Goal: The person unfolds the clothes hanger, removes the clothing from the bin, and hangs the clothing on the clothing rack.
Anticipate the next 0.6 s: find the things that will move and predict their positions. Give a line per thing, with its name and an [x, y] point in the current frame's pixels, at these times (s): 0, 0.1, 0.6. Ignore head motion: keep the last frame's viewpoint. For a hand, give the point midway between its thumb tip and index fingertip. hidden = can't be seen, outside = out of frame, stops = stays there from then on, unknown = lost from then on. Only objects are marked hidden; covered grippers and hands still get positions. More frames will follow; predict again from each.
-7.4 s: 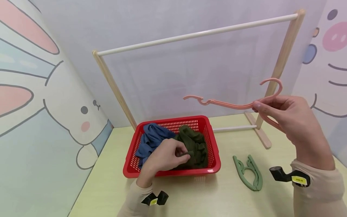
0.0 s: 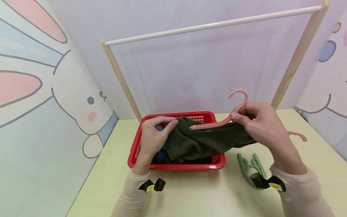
pink plastic clothes hanger: [233, 115] [232, 115] [226, 119]
right hand: [234, 117] [233, 118] [226, 122]

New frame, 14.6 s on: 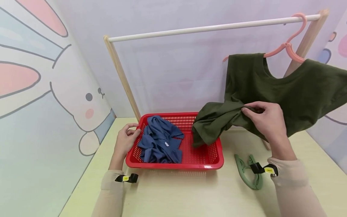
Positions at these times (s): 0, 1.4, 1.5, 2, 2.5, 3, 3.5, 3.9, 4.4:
dark green T-shirt: [266, 96] [256, 108] [256, 108] [256, 108] [256, 108] [253, 104] [255, 103] [256, 103] [262, 100]
right hand: [245, 108] [256, 97] [254, 96] [228, 104] [217, 124] [217, 129] [217, 129] [218, 128] [232, 115]

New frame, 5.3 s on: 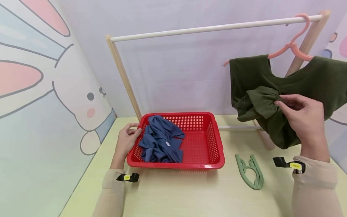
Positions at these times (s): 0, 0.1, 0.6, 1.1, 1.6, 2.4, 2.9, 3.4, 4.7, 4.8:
dark green T-shirt: [274, 99] [274, 99] [267, 104] stops
left hand: [139, 127] [139, 127] [139, 127] [139, 128] [139, 127] [138, 121] [156, 114] [165, 116] [142, 122] [140, 124]
right hand: [282, 101] [282, 101] [276, 100] [275, 100] [275, 99] [272, 98] [254, 94] [244, 100] [257, 110] [258, 110]

